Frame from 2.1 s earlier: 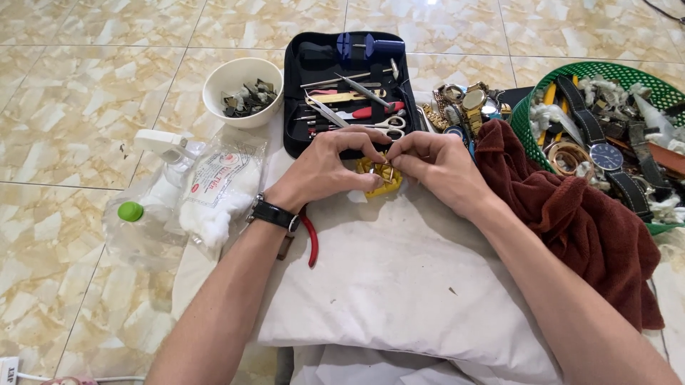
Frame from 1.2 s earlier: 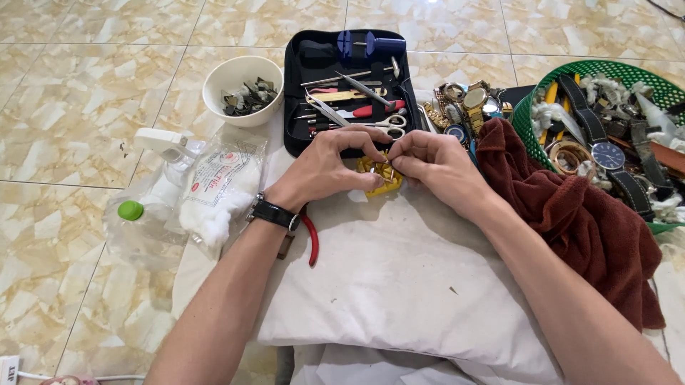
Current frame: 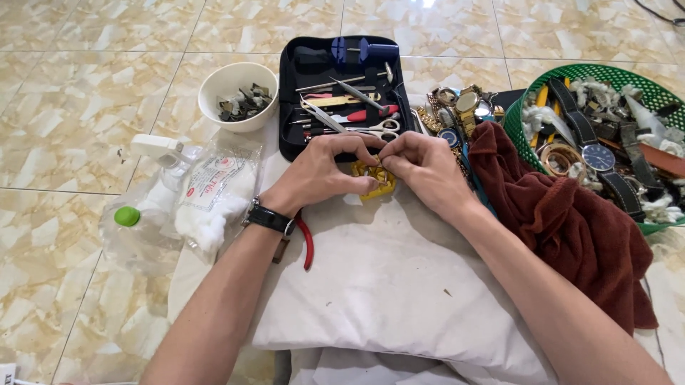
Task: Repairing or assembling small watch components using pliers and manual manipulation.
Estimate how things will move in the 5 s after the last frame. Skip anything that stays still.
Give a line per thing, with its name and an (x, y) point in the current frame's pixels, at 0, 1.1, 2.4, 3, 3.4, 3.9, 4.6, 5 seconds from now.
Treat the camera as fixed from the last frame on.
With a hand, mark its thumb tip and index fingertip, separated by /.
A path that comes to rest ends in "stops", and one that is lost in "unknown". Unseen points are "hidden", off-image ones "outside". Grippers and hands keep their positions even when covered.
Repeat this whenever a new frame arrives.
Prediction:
right hand: (388, 162)/(380, 155) (394, 167)/(385, 160) (393, 167)/(383, 162) (393, 164)/(384, 157) (394, 161)/(385, 154) (401, 155)/(394, 149) stops

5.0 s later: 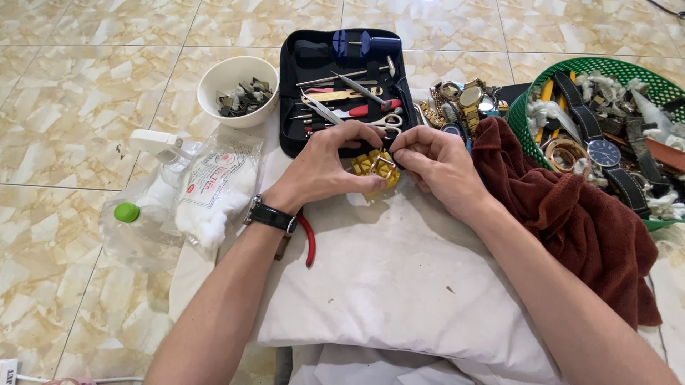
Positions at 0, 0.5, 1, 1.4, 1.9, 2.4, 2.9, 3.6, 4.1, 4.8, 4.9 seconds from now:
dark tweezers with cotton tip: hidden hidden hidden (420, 115) (420, 115) (426, 131) (422, 130) (412, 130) (407, 126) (416, 139) (414, 145)
small gray sandpaper piece: (391, 154) (398, 150) (406, 147) (412, 144) (402, 150) (396, 165) stops
left hand: (382, 188)/(379, 151) (385, 186)/(377, 160) (384, 185)/(376, 162) (383, 186)/(378, 157) (373, 183)/(378, 153) (381, 185)/(375, 157) (378, 182)/(380, 157) (353, 122)/(356, 126) (354, 136)/(363, 131) (376, 178)/(374, 156) (377, 189)/(373, 157)
right hand: (400, 155)/(394, 149) (393, 164)/(383, 161) (394, 162)/(385, 156) (419, 137)/(413, 131) (412, 142)/(400, 141) (422, 144)/(429, 130) (426, 148)/(435, 141) (419, 143)/(416, 124) (416, 143)/(413, 126) (417, 148)/(406, 130) (417, 150)/(405, 138)

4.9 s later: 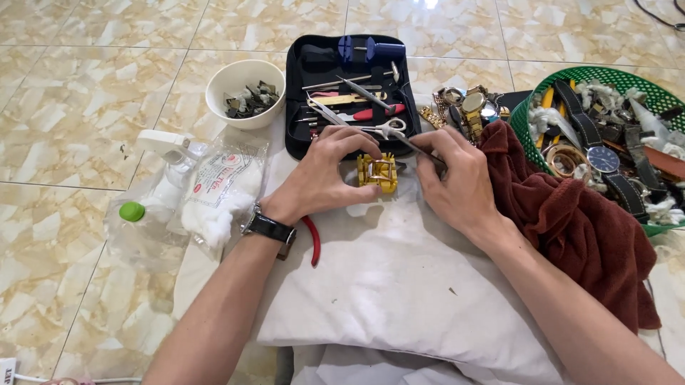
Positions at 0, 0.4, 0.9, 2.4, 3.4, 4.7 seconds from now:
dark tweezers with cotton tip: (418, 150) (398, 167) (399, 165) (405, 161) (408, 152) (404, 166)
left hand: (381, 192)/(378, 161) (382, 190)/(377, 161) (384, 187)/(381, 164) (387, 186)/(364, 165) (381, 182)/(369, 166) (377, 178)/(372, 158)
right hand: (421, 155)/(410, 143) (411, 170)/(403, 168) (416, 164)/(405, 163) (422, 161)/(408, 160) (427, 158)/(413, 153) (424, 167)/(410, 167)

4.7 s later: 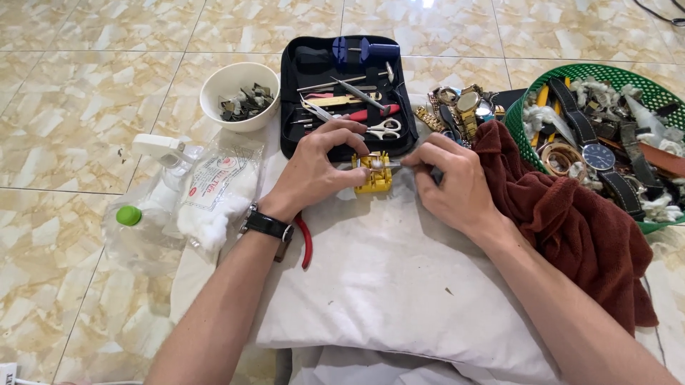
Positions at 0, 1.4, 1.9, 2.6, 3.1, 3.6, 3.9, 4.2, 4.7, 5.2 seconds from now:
dark tweezers with cotton tip: (399, 164) (405, 163) (405, 163) (412, 157) (410, 168) (412, 150) (407, 126) (412, 120) stops
right hand: (419, 165)/(405, 165) (422, 163)/(408, 163) (422, 164)/(410, 164) (431, 160)/(415, 158) (424, 169)/(410, 169) (429, 156)/(415, 150) (421, 138)/(408, 122) (397, 175)/(392, 163) (408, 157)/(395, 142) (400, 165)/(393, 155)

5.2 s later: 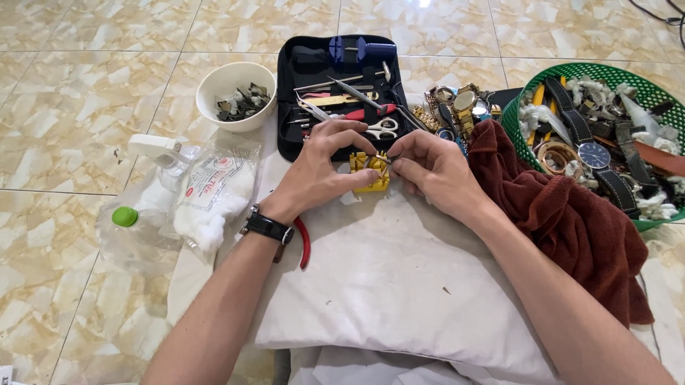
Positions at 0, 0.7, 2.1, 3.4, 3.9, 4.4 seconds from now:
right hand: (399, 164)/(392, 154) (400, 155)/(391, 144) (395, 156)/(389, 149) stops

